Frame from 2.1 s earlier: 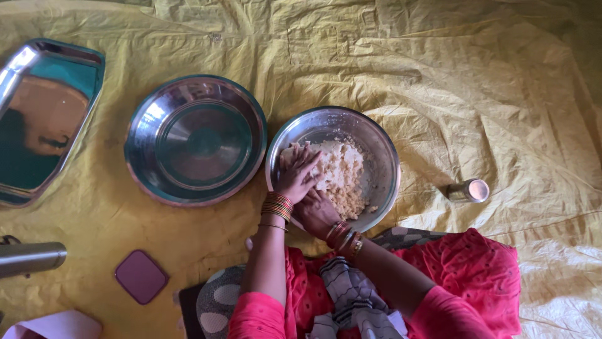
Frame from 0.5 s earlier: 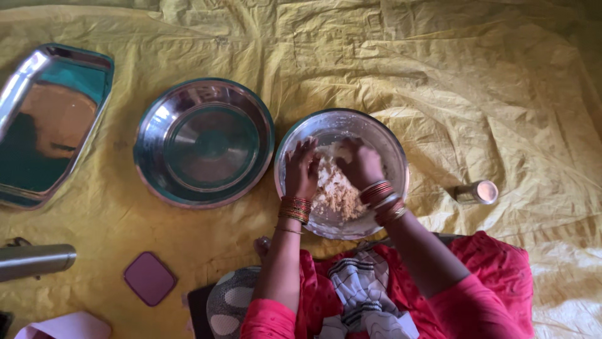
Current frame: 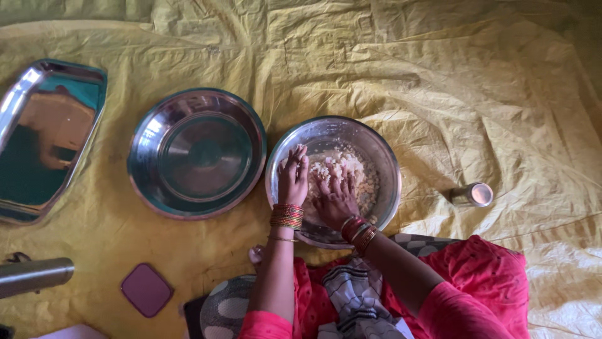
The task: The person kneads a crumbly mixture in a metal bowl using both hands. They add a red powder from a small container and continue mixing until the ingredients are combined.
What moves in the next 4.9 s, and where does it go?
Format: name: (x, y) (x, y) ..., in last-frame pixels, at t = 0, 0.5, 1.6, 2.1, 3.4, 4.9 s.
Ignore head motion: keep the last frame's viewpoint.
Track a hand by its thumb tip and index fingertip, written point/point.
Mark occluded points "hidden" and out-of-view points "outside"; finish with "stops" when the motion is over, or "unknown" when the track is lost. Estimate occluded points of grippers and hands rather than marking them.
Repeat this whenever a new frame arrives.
crumbly pale dough: (335, 177) (330, 188) (328, 190) (330, 192) (321, 187) (333, 200)
steel mixing bowl: (333, 182) (333, 182) (333, 182) (333, 182) (339, 192) (333, 198)
left hand: (306, 160)/(306, 147) (301, 159)/(299, 148) (305, 163)/(294, 151) (303, 162)/(301, 150) (292, 153)/(322, 148) (327, 170)/(330, 161)
right hand: (315, 200)/(316, 172) (337, 177)/(335, 163) (309, 169)/(311, 139) (327, 206)/(321, 155) (326, 200)/(328, 168) (347, 184)/(345, 183)

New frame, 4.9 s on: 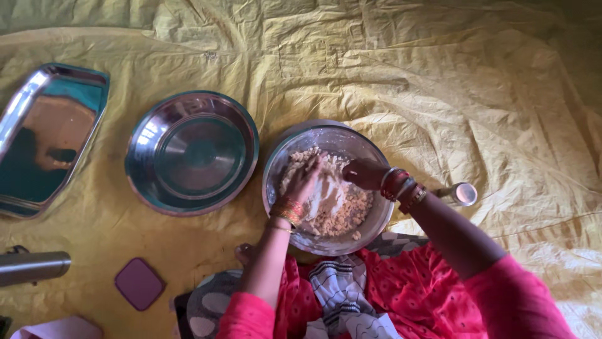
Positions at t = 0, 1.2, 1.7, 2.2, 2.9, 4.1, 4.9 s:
crumbly pale dough: (329, 193) (327, 182) (329, 188) (331, 178) (330, 181) (332, 183) (327, 186)
steel mixing bowl: (328, 190) (337, 183) (337, 183) (340, 186) (335, 185) (333, 186) (329, 187)
left hand: (322, 162)/(325, 154) (306, 173)/(312, 162) (311, 160)/(303, 167) (314, 161)/(303, 151) (319, 156)/(311, 142) (333, 187)/(327, 161) (319, 158)/(318, 141)
right hand: (343, 177)/(342, 177) (354, 168)/(357, 164) (336, 197)/(341, 162) (325, 198)/(346, 157) (333, 175)/(334, 154) (317, 227)/(314, 200) (325, 166)/(325, 167)

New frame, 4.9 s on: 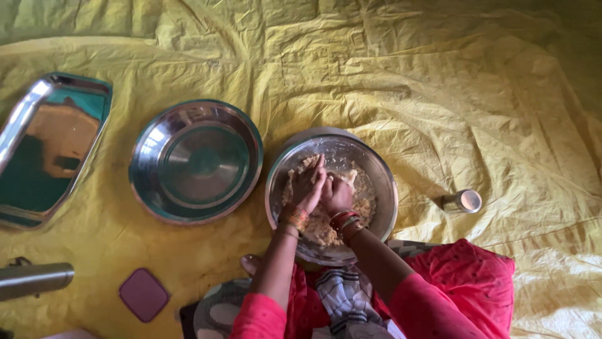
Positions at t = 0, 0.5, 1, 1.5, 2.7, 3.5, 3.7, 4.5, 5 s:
crumbly pale dough: (329, 198) (330, 201) (329, 202) (331, 186) (335, 220) (338, 202) (340, 199) stops
left hand: (321, 170)/(320, 154) (329, 210)/(321, 164) (322, 214)/(323, 173) (318, 182)/(318, 167) (327, 233)/(326, 197) (327, 221)/(320, 187) (330, 218)/(325, 177) (326, 212)/(327, 179) (323, 213)/(325, 179)
right hand: (327, 178)/(327, 179) (344, 183)/(346, 170) (339, 214)/(331, 172) (339, 183)/(337, 165) (347, 236)/(341, 201) (350, 212)/(344, 178) (359, 208)/(347, 172) (343, 211)/(341, 182) (337, 212)/(338, 184)

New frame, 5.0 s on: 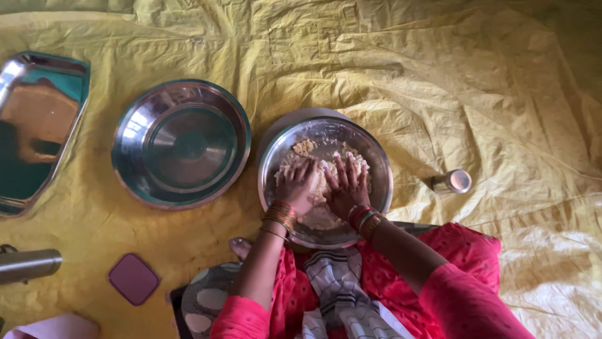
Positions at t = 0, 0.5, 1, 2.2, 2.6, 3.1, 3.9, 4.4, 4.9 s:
crumbly pale dough: (323, 180) (327, 191) (328, 183) (329, 187) (334, 185) (332, 184) (324, 187) (306, 173) (322, 188)
steel mixing bowl: (325, 183) (325, 184) (328, 180) (334, 185) (333, 186) (330, 186) (324, 195) (317, 187) (323, 195)
left hand: (311, 195)/(312, 160) (316, 174)/(311, 173) (311, 166)/(313, 160) (311, 187)/(307, 176) (316, 185)/(309, 177) (292, 167)/(283, 163) (304, 160)/(311, 152) (280, 146)/(295, 128) (307, 173)/(317, 161)
right hand: (325, 194)/(325, 166) (338, 172)/(333, 162) (336, 174)/(349, 163) (357, 152)/(346, 149) (366, 187)/(362, 153) (358, 159)/(362, 151) (346, 171)/(347, 164) (330, 181)/(337, 157) (316, 226)/(318, 191)

